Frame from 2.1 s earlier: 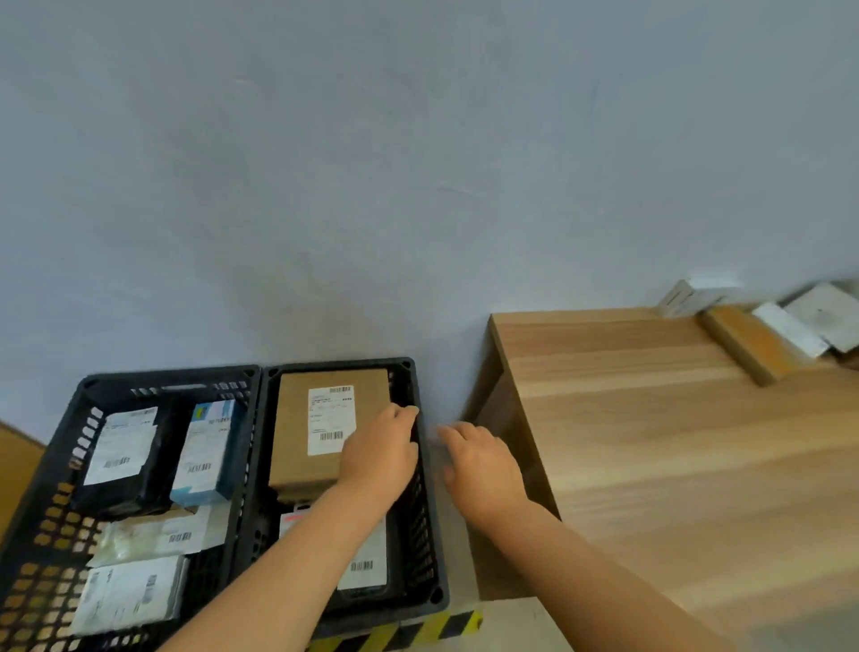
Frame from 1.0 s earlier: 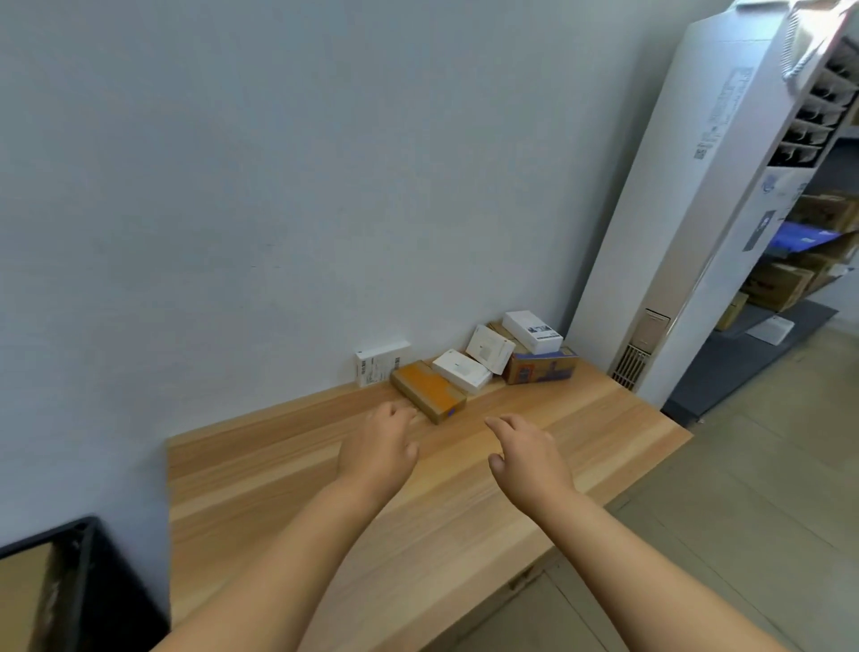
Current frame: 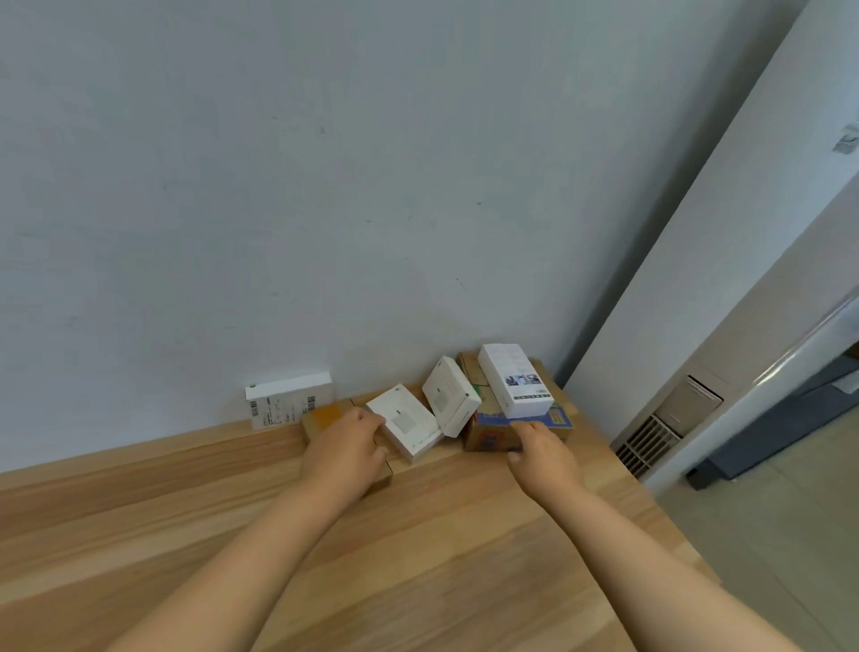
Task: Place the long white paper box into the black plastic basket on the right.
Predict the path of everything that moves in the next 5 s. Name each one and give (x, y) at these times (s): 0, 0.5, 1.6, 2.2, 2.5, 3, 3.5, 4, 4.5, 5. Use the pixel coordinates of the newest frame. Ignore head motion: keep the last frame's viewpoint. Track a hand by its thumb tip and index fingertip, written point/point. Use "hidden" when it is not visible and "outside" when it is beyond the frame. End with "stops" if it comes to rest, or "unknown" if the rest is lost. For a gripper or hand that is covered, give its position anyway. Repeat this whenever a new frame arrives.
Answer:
long white box with hang tab: (515, 378) (514, 372) (443, 344) (309, 309) (314, 282) (301, 286) (287, 273) (297, 347) (236, 288) (167, 304)
left hand: (386, 435)/(386, 402) (430, 411)/(423, 388) (395, 401)/(388, 374) (296, 342)/(267, 313) (280, 324)/(243, 274) (213, 264)/(246, 274) (242, 315)/(190, 251) (229, 329)/(248, 241) (178, 328)/(173, 287) (78, 352)/(50, 313)
right hand: (515, 448)/(510, 418) (516, 401)/(543, 376) (441, 397)/(488, 358) (337, 367)/(366, 306) (357, 299)/(341, 286) (362, 287)/(337, 277) (322, 310)/(329, 257) (305, 319)/(305, 243) (277, 301)/(330, 204) (180, 367)/(197, 314)

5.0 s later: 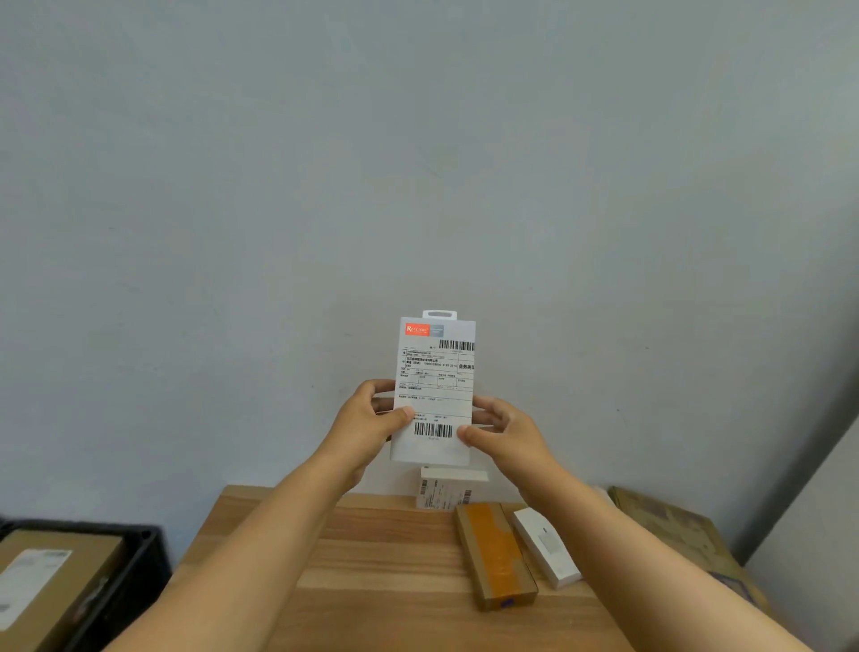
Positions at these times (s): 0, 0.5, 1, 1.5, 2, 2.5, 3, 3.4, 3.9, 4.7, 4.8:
long white box with hang tab: (435, 390) (399, 502) outside hidden hidden outside outside outside outside outside outside
left hand: (410, 408)/(399, 384) (350, 507)/(356, 470) outside outside outside outside outside outside outside outside outside
right hand: (456, 428)/(463, 399) (426, 534)/(430, 487) outside outside outside outside outside outside outside outside outside

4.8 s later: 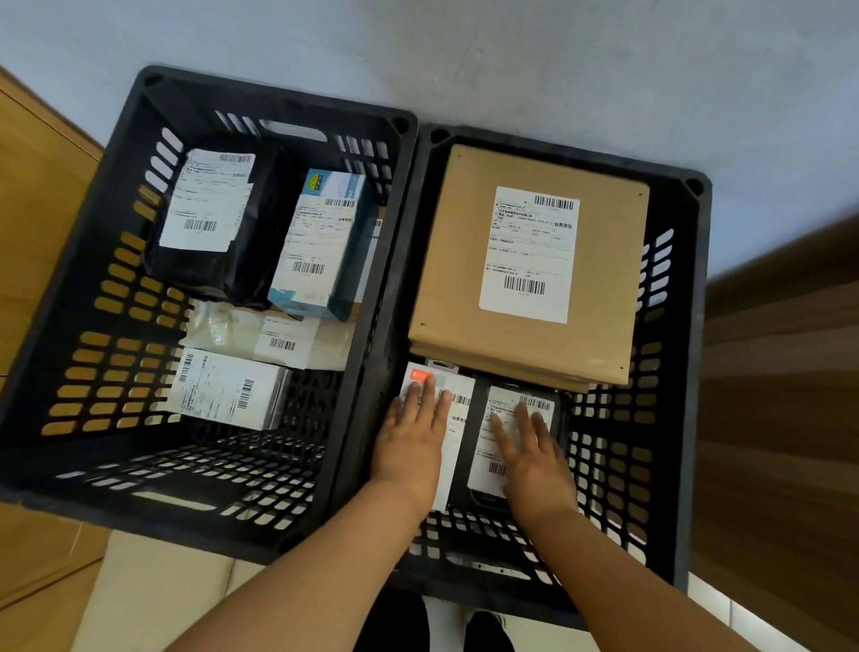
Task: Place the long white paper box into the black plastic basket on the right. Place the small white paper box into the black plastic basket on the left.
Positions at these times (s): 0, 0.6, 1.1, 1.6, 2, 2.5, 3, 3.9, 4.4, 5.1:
left hand: (422, 440)/(444, 379) (415, 448)/(442, 380) (415, 457)/(449, 384) (482, 477)/(533, 378) unknown
right hand: (516, 473)/(501, 405) (520, 473)/(497, 408) (530, 485)/(503, 413) (669, 550)/(655, 443) unknown

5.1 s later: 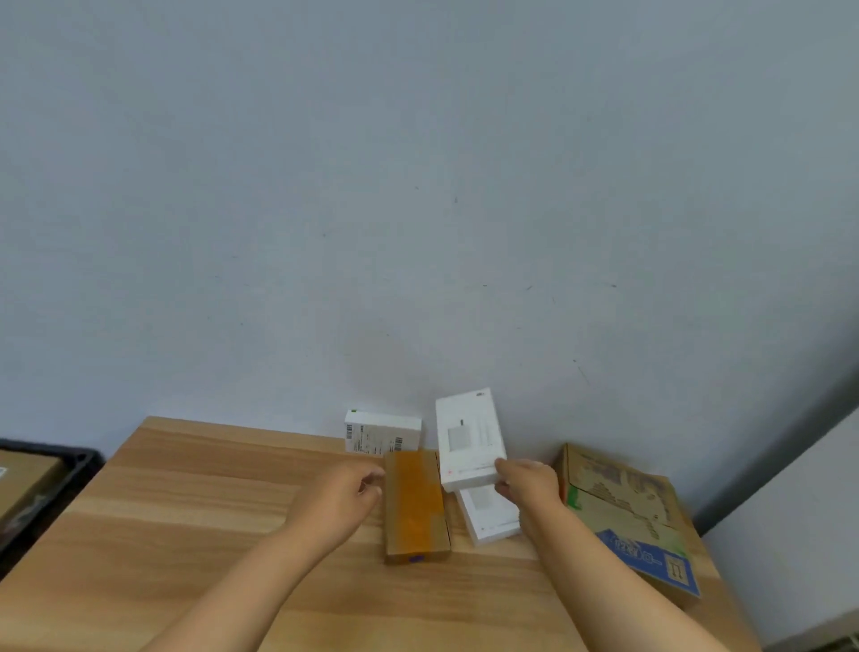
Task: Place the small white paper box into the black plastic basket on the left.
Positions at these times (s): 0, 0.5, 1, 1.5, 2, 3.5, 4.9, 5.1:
small white charger box: (470, 438) (363, 342) (334, 304) (310, 313) (259, 315) outside outside outside
left hand: (381, 481)/(389, 463) (295, 369)/(307, 354) (203, 329)/(232, 287) (207, 335)/(208, 305) (127, 347)/(122, 293) outside outside outside
right hand: (495, 465)/(499, 468) (381, 403)/(383, 395) (360, 338)/(334, 342) (312, 336)/(311, 300) (240, 368)/(249, 315) outside outside outside

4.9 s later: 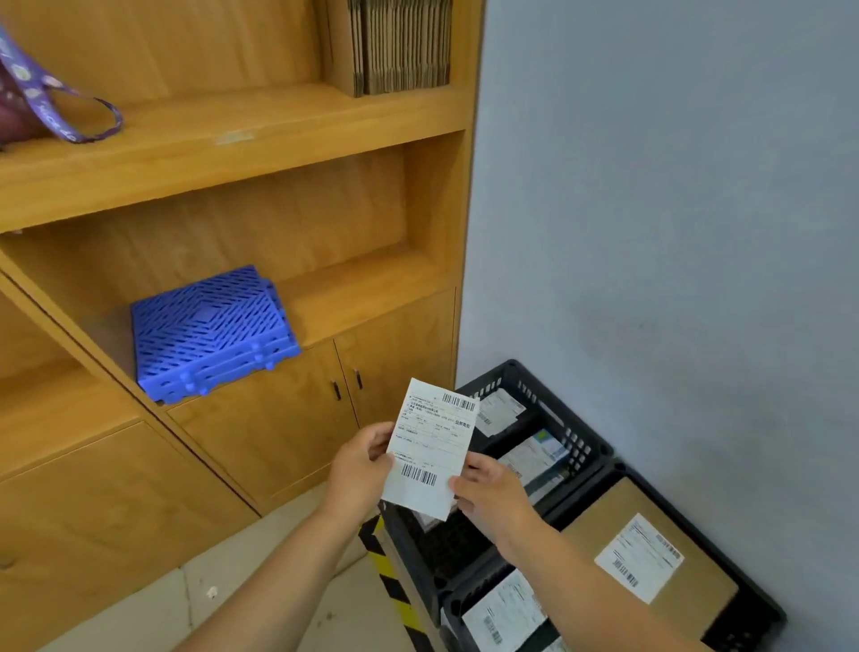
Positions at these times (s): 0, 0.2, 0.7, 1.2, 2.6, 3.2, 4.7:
small white charger box: (431, 448) (448, 424) (462, 402) (439, 444) (428, 480) (429, 483) (437, 579)
left hand: (390, 450)/(404, 425) (409, 433)/(423, 410) (422, 410)/(454, 383) (406, 444)/(437, 434) (420, 469)/(444, 454) (418, 465)/(442, 452) outside
right hand: (448, 486)/(447, 460) (470, 459)/(467, 441) (485, 443)/(489, 432) (446, 480)/(448, 474) (456, 484)/(460, 474) (443, 501)/(457, 496) outside

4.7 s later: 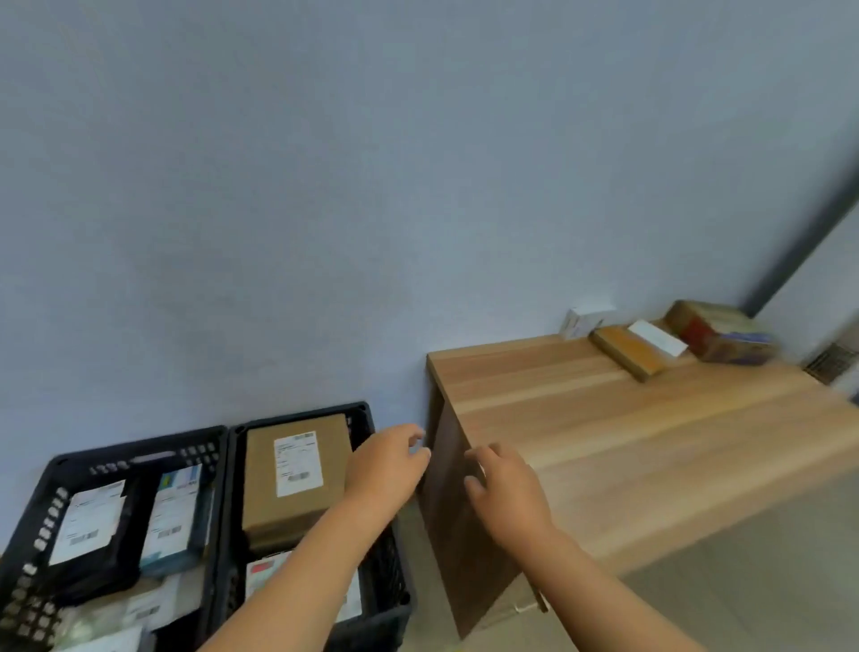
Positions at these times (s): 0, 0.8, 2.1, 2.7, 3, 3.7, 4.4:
small white charger box: (658, 337) (658, 337) (658, 337) (662, 330) (663, 304) (660, 236) (682, 199)
left hand: (425, 441)/(425, 423) (634, 380)/(626, 373) (643, 327)/(635, 324) (641, 338)/(635, 335) (666, 318)/(656, 312) (677, 234)/(669, 226) (694, 175)/(690, 186)
right hand: (466, 471)/(462, 446) (723, 402)/(712, 386) (688, 337)/(686, 328) (675, 339)/(685, 323) (682, 316)/(693, 300) (708, 235)/(706, 219) (740, 180)/(719, 191)

